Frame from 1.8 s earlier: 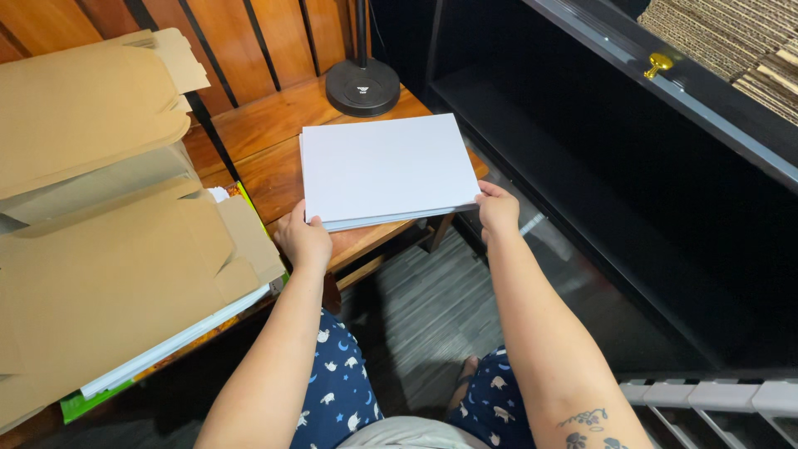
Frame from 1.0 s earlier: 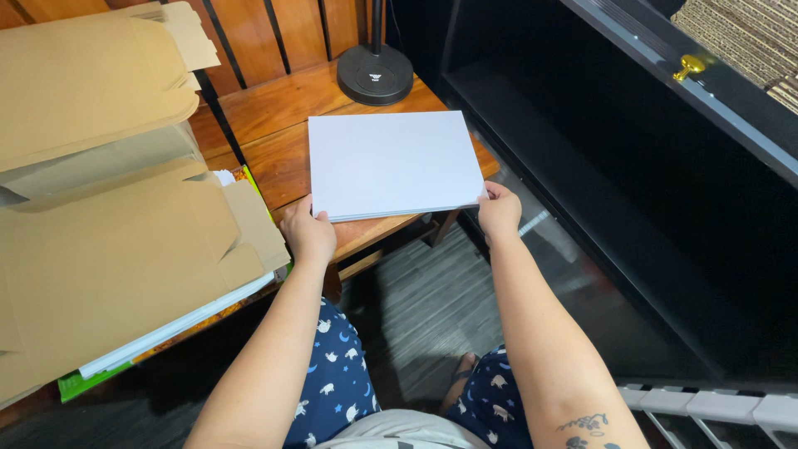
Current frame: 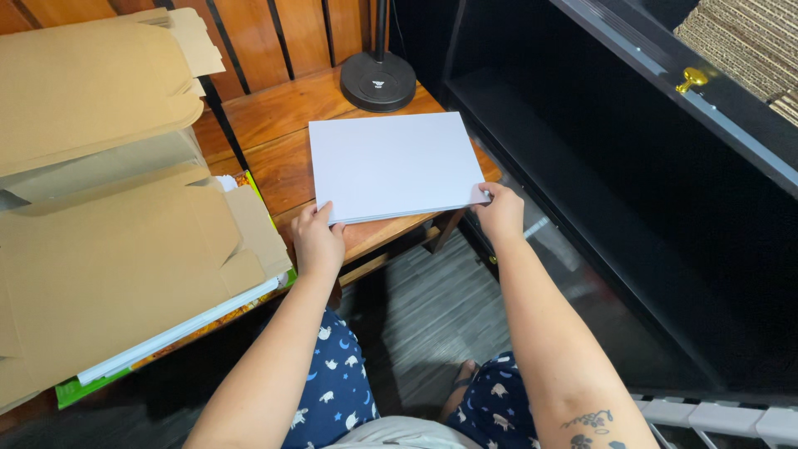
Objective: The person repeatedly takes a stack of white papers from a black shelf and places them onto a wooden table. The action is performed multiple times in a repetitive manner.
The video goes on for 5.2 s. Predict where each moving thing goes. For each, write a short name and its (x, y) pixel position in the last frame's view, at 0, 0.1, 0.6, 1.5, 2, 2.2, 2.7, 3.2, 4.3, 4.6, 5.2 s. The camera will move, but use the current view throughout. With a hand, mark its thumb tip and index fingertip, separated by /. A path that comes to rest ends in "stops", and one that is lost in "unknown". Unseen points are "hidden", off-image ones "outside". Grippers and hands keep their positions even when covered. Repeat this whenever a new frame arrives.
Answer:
white paper sheets: (395, 165) (394, 164) (414, 162) stops
left hand: (340, 227)/(328, 205) (341, 227)/(328, 206) (340, 228)/(330, 206) (526, 176)/(524, 146) outside outside outside outside outside outside outside
right hand: (474, 209)/(481, 187) (474, 209)/(480, 188) (470, 218)/(482, 191) outside outside outside outside outside outside outside outside

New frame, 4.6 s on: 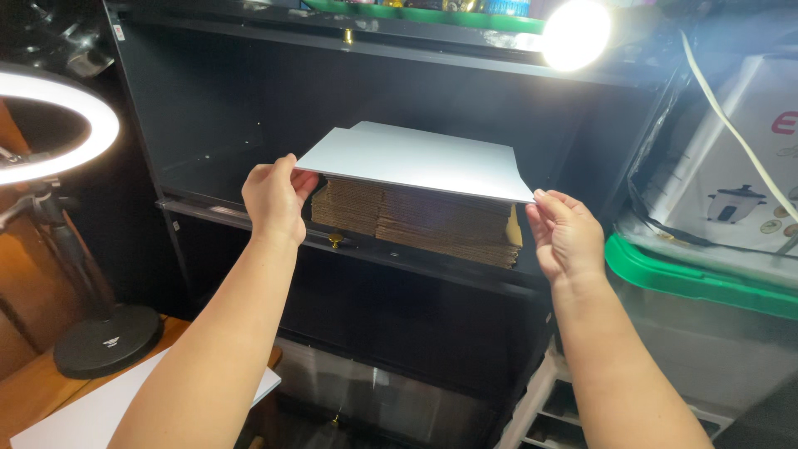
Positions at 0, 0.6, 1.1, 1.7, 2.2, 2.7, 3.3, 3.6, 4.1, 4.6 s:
white paper sheets: (414, 162) (410, 164) (320, 167) (134, 228) (102, 298) (138, 358) (147, 397) (150, 408) (149, 413) (146, 417)
left hand: (294, 152)/(291, 162) (291, 155)/(296, 157) (156, 186)/(167, 189) outside outside outside outside outside outside outside
right hand: (537, 188)/(549, 194) (526, 195)/(531, 195) (466, 189)/(472, 186) (333, 223)/(335, 214) (290, 277)/(292, 266) (277, 333)/(273, 324) (264, 373)/(262, 362) (264, 382)/(262, 372) stops

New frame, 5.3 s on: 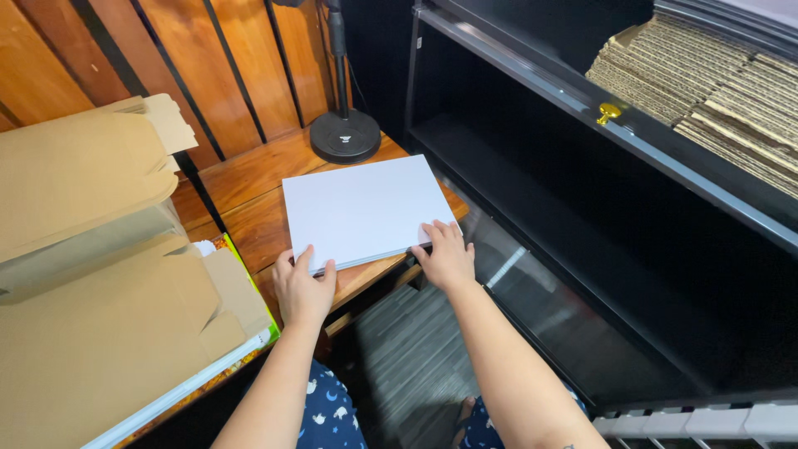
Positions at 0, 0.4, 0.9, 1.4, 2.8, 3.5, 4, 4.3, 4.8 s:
left hand: (331, 265)/(309, 248) (333, 265)/(312, 247) (334, 265)/(313, 248) (334, 265)/(313, 248) (334, 265)/(313, 248) (333, 266)/(313, 249) (351, 252)/(344, 239) (454, 169)/(457, 155) outside
right hand: (413, 247)/(423, 227) (410, 267)/(427, 229) (415, 269)/(428, 230) (415, 268)/(428, 230) (414, 269)/(428, 229) (414, 271)/(426, 230) (579, 223)/(587, 210) outside outside

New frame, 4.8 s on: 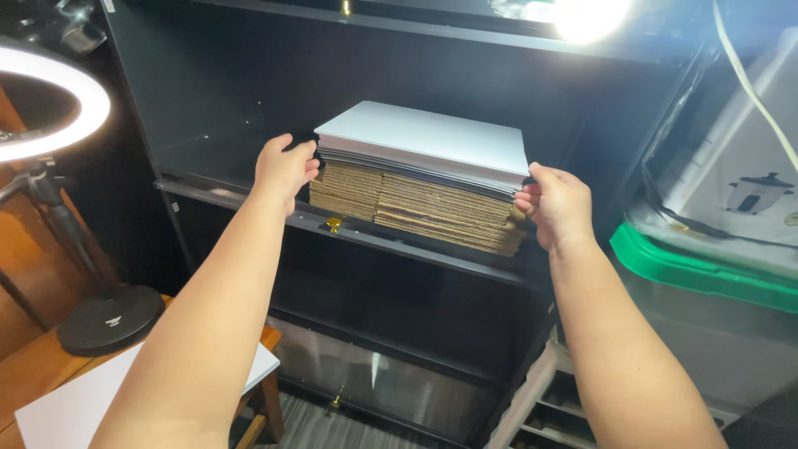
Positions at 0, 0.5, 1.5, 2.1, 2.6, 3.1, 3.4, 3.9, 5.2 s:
white paper sheets: (424, 136) (427, 134) (426, 138) (425, 144) (391, 156) (284, 158) (211, 181) (112, 230) (142, 370)
left hand: (312, 143)/(286, 141) (333, 127)/(310, 127) (320, 130)/(312, 129) (309, 139)/(306, 133) (252, 146)/(257, 146) (72, 188)/(82, 182) outside outside outside
right hand: (532, 165)/(535, 171) (519, 166)/(523, 168) (529, 170)/(534, 172) (540, 180)/(547, 178) (519, 191)/(521, 181) (439, 192)/(436, 175) (377, 202)/(381, 188) (308, 235)/(311, 218) (269, 346)/(267, 335)

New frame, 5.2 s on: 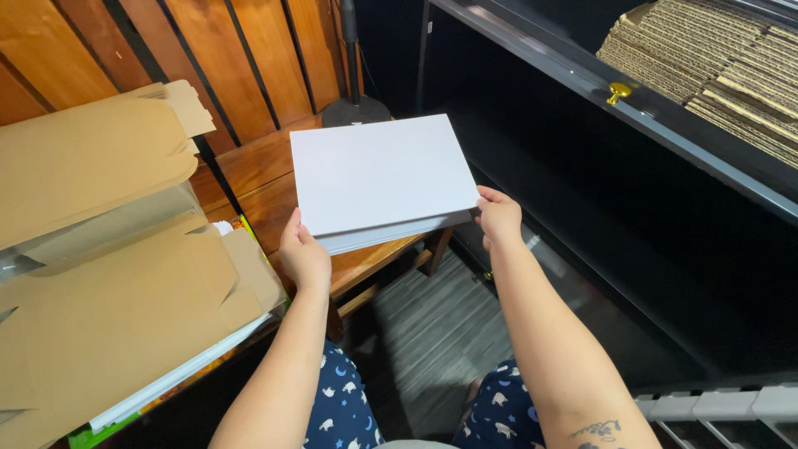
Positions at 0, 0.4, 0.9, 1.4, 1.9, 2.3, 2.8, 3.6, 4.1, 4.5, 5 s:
white paper sheets: (382, 172) (384, 180) (377, 185) (375, 191) (371, 191) (372, 192) (461, 157) stops
left hand: (298, 229)/(296, 211) (306, 238)/(304, 224) (315, 245)/(303, 232) (341, 255)/(314, 236) (332, 256)/(316, 239) (329, 257)/(317, 239) (348, 262)/(331, 239) (343, 254)/(336, 240) (453, 169)/(444, 149) (634, 27)/outside outside
right hand: (477, 200)/(479, 189) (468, 210)/(468, 200) (464, 215)/(466, 206) (458, 225)/(466, 205) (454, 226)/(462, 210) (456, 226)/(463, 211) (450, 234)/(462, 214) (455, 245)/(471, 203) (761, 134)/(787, 115) outside outside

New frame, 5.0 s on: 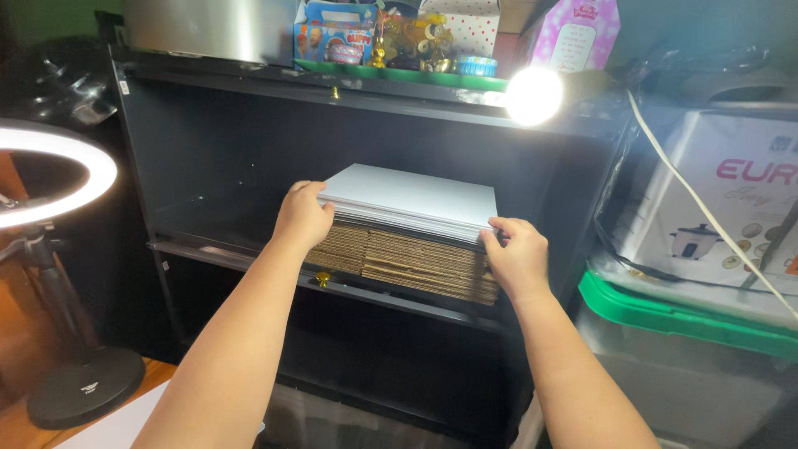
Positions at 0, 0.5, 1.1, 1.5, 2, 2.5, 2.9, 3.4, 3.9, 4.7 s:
white paper sheets: (411, 195) (410, 193) (412, 195) (409, 195) (411, 200) (412, 207) (392, 209) (275, 227) (133, 302) (95, 373)
left hand: (330, 207)/(323, 188) (323, 209)/(330, 194) (322, 203)/(323, 190) (320, 207)/(322, 196) (309, 199)/(310, 203) (306, 211)/(305, 207) (274, 212)/(274, 207) (88, 292)/(90, 274) outside outside
right hand: (484, 232)/(492, 220) (484, 231)/(490, 223) (489, 233)/(493, 224) (491, 235)/(497, 226) (514, 225)/(525, 226) (519, 239)/(526, 237) (505, 243)/(511, 236) (415, 254)/(416, 236) (310, 302)/(309, 282) (261, 360)/(261, 341)

